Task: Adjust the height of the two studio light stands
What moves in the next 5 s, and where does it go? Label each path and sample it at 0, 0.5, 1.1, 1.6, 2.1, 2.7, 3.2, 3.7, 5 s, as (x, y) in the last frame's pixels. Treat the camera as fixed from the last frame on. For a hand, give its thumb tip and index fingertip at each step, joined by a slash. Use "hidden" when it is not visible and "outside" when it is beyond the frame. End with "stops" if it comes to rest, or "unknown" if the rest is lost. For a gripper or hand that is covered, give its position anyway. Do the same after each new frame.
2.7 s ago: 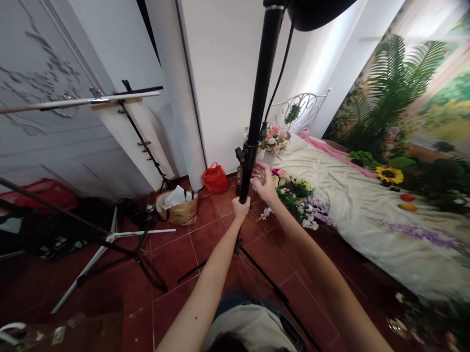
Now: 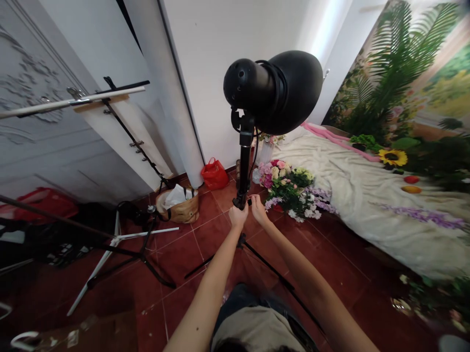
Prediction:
black light stand with dome reflector lamp: (241, 198) (240, 197) (238, 199) (239, 201) (246, 214) (467, 254) hidden hidden hidden

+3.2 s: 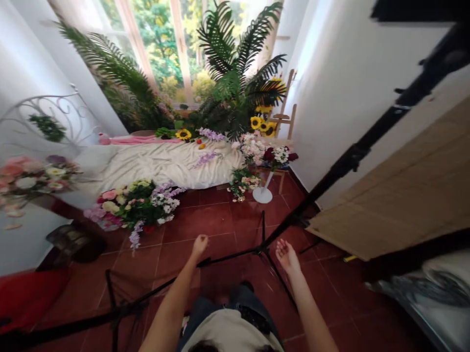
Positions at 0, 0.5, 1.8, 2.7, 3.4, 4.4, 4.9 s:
black light stand with red-labelled ZHEYU studio light: (349, 161) (338, 156) (332, 154) (333, 162) (310, 200) (309, 203) (307, 204)
right hand: (283, 243)/(282, 241) (313, 222)/(311, 223) (322, 222)/(315, 227) (334, 168)/(343, 159) (305, 204)/(312, 196) (318, 230)/(317, 222) (317, 220)/(315, 218)

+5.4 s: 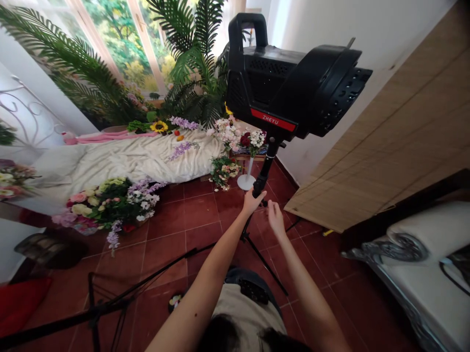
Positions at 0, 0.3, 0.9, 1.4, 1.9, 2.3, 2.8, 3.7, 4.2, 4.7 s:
black light stand with dome reflector lamp: (22, 337) (22, 337) (22, 337) (22, 337) (22, 337) (22, 337) hidden hidden hidden outside
black light stand with red-labelled ZHEYU studio light: (259, 185) (259, 185) (260, 185) (260, 186) (270, 167) hidden hidden hidden hidden hidden
left hand: (265, 193)/(262, 194) (266, 192)/(262, 194) (267, 193)/(262, 194) (259, 198)/(257, 194) (166, 264)/(166, 267) outside outside outside outside outside
right hand: (268, 203)/(266, 206) (267, 204)/(265, 208) (268, 202)/(271, 211) (268, 204)/(271, 213) (228, 206)/(229, 211) (125, 224)/(129, 229) outside outside outside outside

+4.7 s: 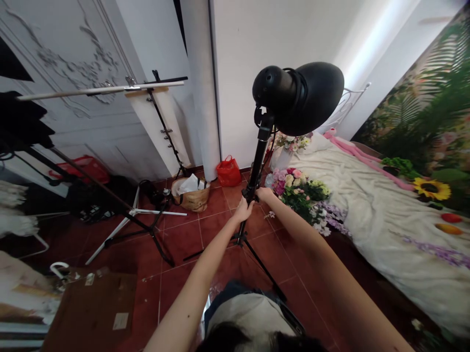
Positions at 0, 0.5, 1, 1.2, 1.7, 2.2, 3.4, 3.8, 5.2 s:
black light stand with dome reflector lamp: (250, 191) (250, 191) (250, 192) (250, 191) (250, 187) (254, 164) (260, 145) stops
left hand: (254, 202)/(251, 201) (254, 201)/(251, 199) (254, 202)/(251, 198) (254, 204)/(254, 197) (252, 202)/(251, 193) stops
right hand: (258, 199)/(257, 198) (259, 206)/(256, 196) (258, 213)/(262, 196) (242, 198)/(249, 187) (242, 192)/(247, 186) (243, 170)/(259, 160) (259, 201)/(255, 193) (259, 190)/(257, 190) (258, 198)/(255, 197)

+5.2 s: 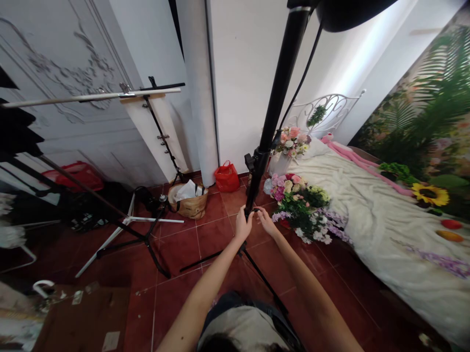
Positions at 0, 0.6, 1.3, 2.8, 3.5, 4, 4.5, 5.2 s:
black light stand with dome reflector lamp: (261, 160) (261, 158) (245, 147) hidden hidden hidden hidden hidden
left hand: (252, 213)/(249, 206) (254, 214)/(250, 207) (279, 246)/(268, 236) unknown
right hand: (258, 211)/(256, 209) (257, 209)/(259, 216) (339, 297)/(332, 299) unknown

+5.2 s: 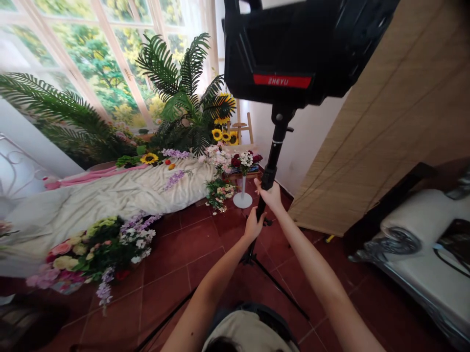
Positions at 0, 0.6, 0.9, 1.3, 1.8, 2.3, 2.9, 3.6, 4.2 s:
black light stand with red-labelled ZHEYU studio light: (267, 180) (273, 159) stops
left hand: (264, 214)/(263, 209) (261, 214)/(260, 209) (261, 214)/(260, 207) (261, 214)/(261, 208) (262, 214)/(262, 210) (262, 214)/(262, 209) (264, 215)/(262, 210) (265, 215)/(263, 211) (252, 242)/(250, 238)
right hand: (255, 181)/(259, 187) (258, 165)/(262, 166) (271, 208)/(273, 200) (270, 230)/(266, 222) (268, 225)/(269, 220) (271, 218)/(271, 228) (272, 219)/(268, 227) (271, 219)/(270, 232) (274, 218)/(273, 233)

